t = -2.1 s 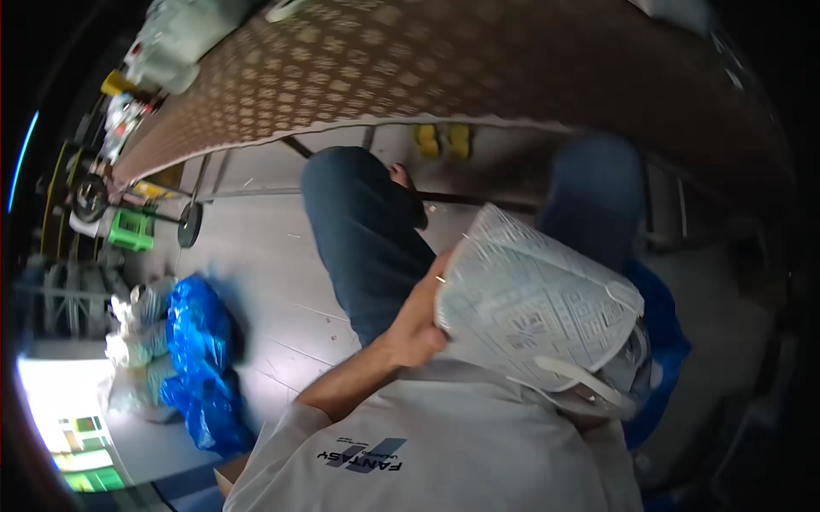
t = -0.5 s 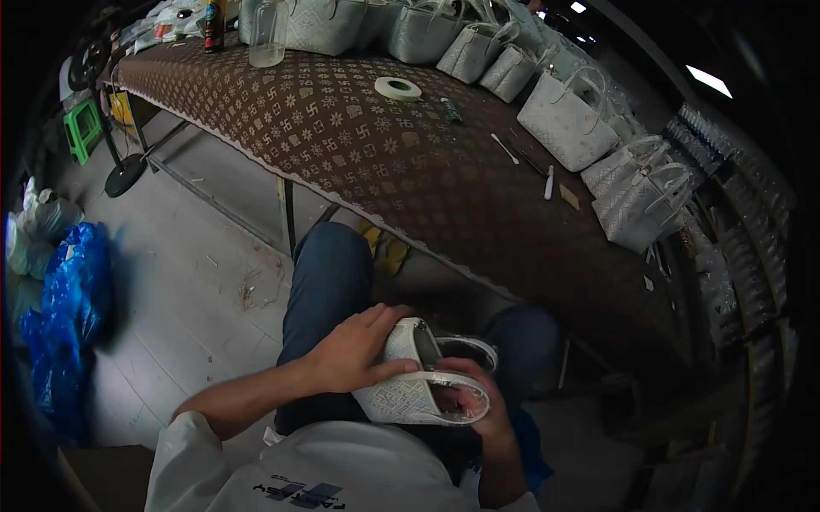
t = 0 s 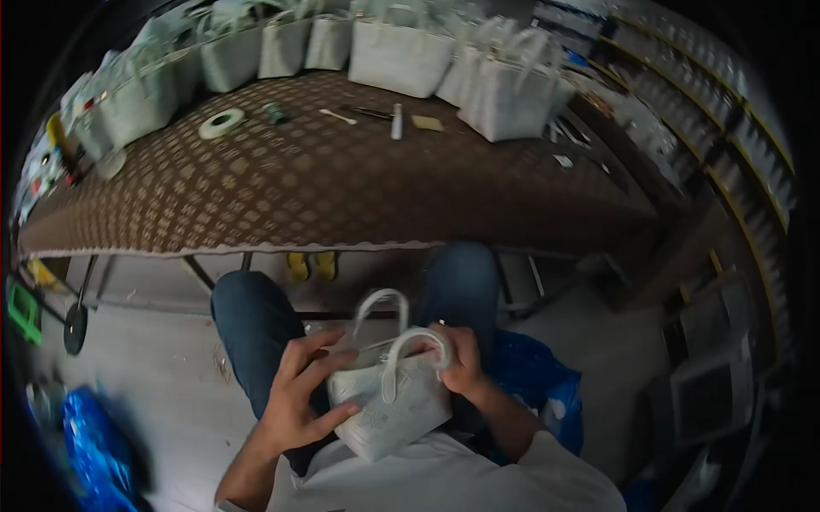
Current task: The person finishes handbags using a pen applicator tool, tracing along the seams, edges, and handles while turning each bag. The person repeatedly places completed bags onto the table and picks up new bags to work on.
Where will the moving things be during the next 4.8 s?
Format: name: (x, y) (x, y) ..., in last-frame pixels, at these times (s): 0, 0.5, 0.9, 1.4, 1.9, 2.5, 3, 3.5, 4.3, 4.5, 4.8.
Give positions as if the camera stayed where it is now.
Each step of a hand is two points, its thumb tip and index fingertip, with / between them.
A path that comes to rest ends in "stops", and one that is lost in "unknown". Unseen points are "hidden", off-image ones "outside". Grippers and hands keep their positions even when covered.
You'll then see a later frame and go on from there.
small white patterned handbag: (389, 397) (407, 389) (368, 369) (369, 351) (380, 354) (376, 367) (378, 368) (374, 367) (374, 368) (368, 367) (359, 366)
white pen applicator: (397, 122) (397, 122) (397, 122) (389, 122) (451, 301) (409, 322) (405, 319) (398, 317) (396, 317) (401, 330) (398, 355)
left hand: (361, 403)/(343, 345) (351, 453)/(354, 430) (360, 412)/(351, 391) (368, 371)/(354, 368) (380, 356)/(368, 359) (382, 364)/(383, 359) (386, 367)/(377, 366) (381, 366)/(368, 369) stops
right hand: (430, 338)/(416, 349) (419, 311)/(385, 342) (392, 174)/(387, 170) (398, 105)/(386, 100) (423, 305)/(413, 299) (377, 337)/(378, 334) (371, 341)/(377, 341) (365, 340)/(372, 341) (363, 342)/(374, 342) stops

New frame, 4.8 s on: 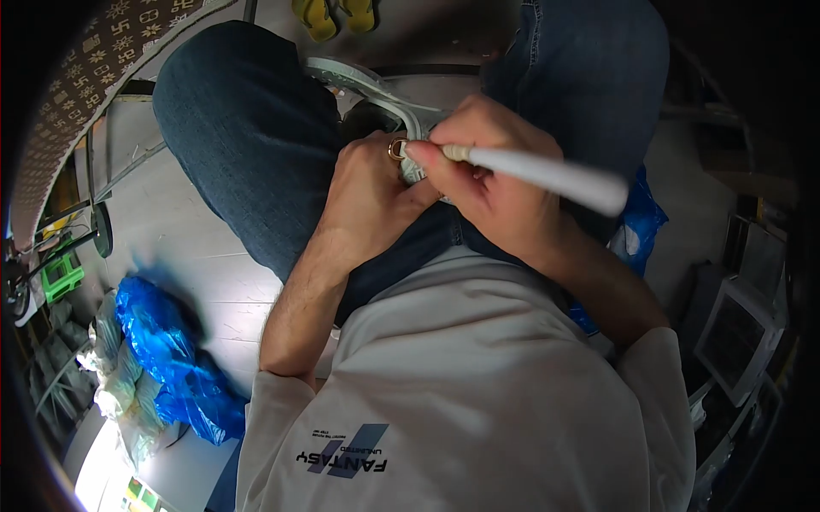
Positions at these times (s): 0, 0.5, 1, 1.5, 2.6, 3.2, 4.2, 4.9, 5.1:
small white patterned handbag: (418, 169) (443, 169) (432, 170) (442, 169) (424, 170) (428, 158) (431, 154) (423, 155) (449, 158)
white pen applicator: (506, 161) (504, 74) (520, 112) (511, 79) (545, 95) (515, 70) (518, 74) (521, 112) (546, 79)
left hand: (462, 177)/(426, 171) (456, 180)/(434, 172) (460, 177)/(433, 170) (460, 179)/(434, 171) (472, 178)/(442, 165) (460, 165)/(442, 152) (471, 165)/(457, 154) (460, 169)/(440, 149) (462, 173)/(441, 150)
right hand: (419, 138)/(442, 134) (428, 133)/(451, 125) (430, 131)/(447, 123) (425, 134)/(453, 129) (424, 138)/(459, 125) (422, 123)/(445, 116) (436, 122)/(446, 114) (421, 133)/(446, 124) (453, 123)/(469, 115)

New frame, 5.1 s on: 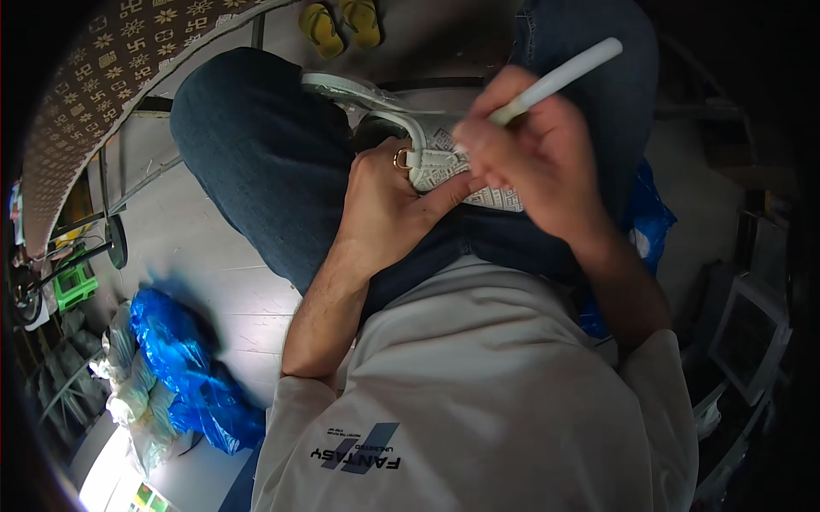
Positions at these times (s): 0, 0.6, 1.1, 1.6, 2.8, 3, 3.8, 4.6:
small white patterned handbag: (456, 169) (418, 164) (457, 196) (460, 216) (436, 158) (440, 152) (443, 143) (442, 157)
white pen applicator: (538, 91) (692, 166) (656, 264) (656, 252) (513, 145) (515, 139) (516, 161) (505, 109)
left hand: (469, 183)/(448, 162) (278, 190)/(325, 147) (336, 184)/(358, 153) (322, 194)/(353, 162) (442, 218)/(439, 200) (452, 234)/(449, 196) (445, 222)/(440, 188) (439, 211)/(443, 185)
right hand: (457, 137)/(471, 129) (668, 117)/(623, 66) (635, 258)/(607, 101) (663, 266)/(614, 130) (448, 167)/(445, 154) (443, 179)/(450, 162) (435, 177)/(448, 174) (437, 145)/(450, 153)

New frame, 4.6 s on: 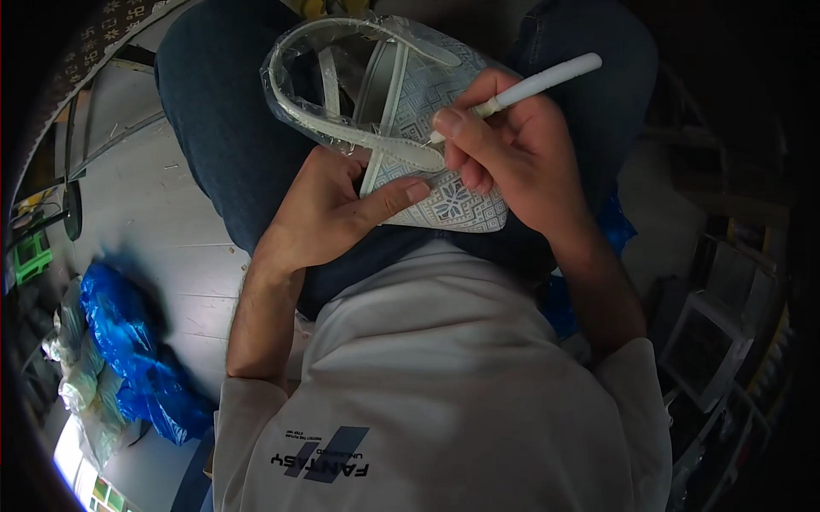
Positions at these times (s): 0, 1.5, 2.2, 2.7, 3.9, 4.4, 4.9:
small white patterned handbag: (436, 134) (469, 142) (453, 149) (448, 153) (447, 150) (447, 147) (465, 140)
white pen applicator: (515, 95) (611, 92) (560, 98) (570, 82) (568, 87) (557, 90) (683, 122)
left hand: (426, 189)/(431, 164) (401, 268)/(411, 217) (405, 90)/(406, 74) (415, 90)/(428, 86) (411, 86)/(429, 97) (406, 77)/(418, 115) (422, 84)/(422, 112)
right hand: (441, 118)/(449, 129) (572, 39)/outside (500, 62)/(490, 13) (489, 95)/(481, 90) (471, 96)/(479, 89) (468, 110)/(469, 101) (566, 99)/(552, 62)

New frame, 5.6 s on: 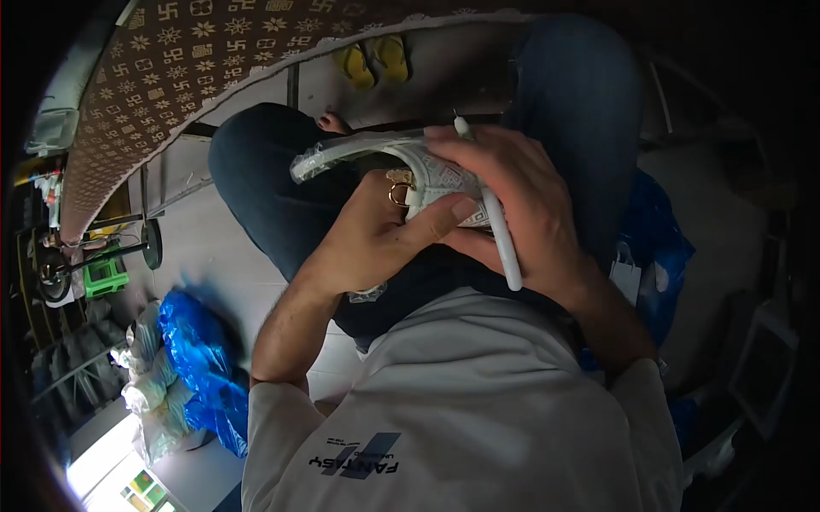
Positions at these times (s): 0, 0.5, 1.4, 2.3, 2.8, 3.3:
white pen applicator: (492, 205) (505, 113) (499, 177) (482, 110) (495, 113) (492, 148)
left hand: (466, 201)/(461, 197) (457, 195)/(455, 175) (459, 198)/(453, 184) (465, 202)/(455, 193) (465, 206)/(459, 189) (456, 209)/(442, 199)
right hand: (450, 219)/(446, 140) (452, 144)/(436, 137) (414, 169)/(426, 160) (426, 163)/(430, 158) (443, 153)/(444, 155) (423, 179)/(430, 172)

